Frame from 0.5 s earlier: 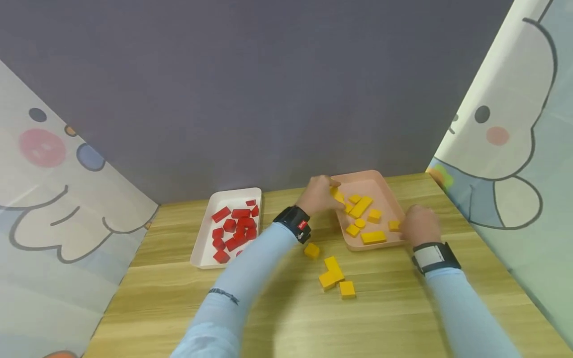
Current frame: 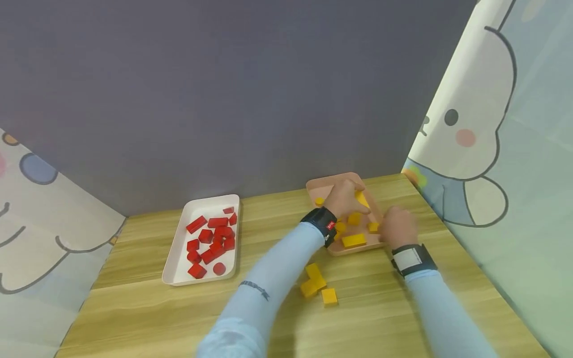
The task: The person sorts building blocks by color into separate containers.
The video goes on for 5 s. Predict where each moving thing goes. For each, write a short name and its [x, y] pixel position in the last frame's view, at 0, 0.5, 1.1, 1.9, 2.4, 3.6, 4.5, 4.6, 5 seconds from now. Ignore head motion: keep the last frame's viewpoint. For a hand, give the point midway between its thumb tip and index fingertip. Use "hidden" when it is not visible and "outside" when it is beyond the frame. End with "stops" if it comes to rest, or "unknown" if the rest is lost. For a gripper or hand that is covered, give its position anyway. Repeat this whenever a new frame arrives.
long yellow rectangular block: [362, 200] [368, 206] [362, 202] [353, 212] stops
yellow cube block: [329, 296] [329, 296] [329, 296] [329, 296] [329, 296] [328, 292] [350, 241] [353, 218] [350, 187]
left hand: [371, 201] [377, 211] [373, 207] [316, 227] unknown
right hand: [390, 233] [388, 231] [388, 232] [390, 233] [389, 231] [321, 299] [346, 246] [350, 223] [352, 190]

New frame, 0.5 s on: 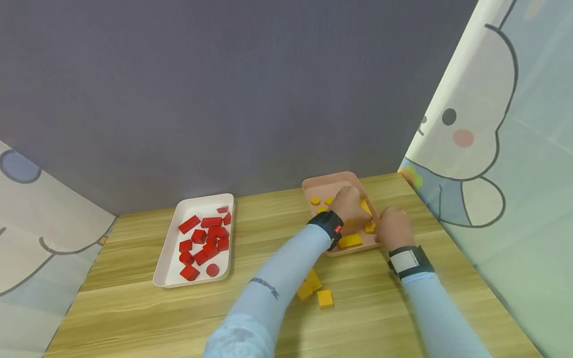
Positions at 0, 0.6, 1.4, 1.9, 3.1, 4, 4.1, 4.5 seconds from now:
long yellow rectangular block: [365, 207] [360, 203] [350, 213] stops
yellow cube block: [325, 298] [325, 298] [325, 298] [325, 298] [324, 294] [347, 242] [350, 218] [347, 187]
left hand: [374, 212] [370, 208] [313, 228] unknown
right hand: [385, 231] [385, 232] [387, 233] [386, 232] [318, 301] [343, 247] [347, 223] [349, 190]

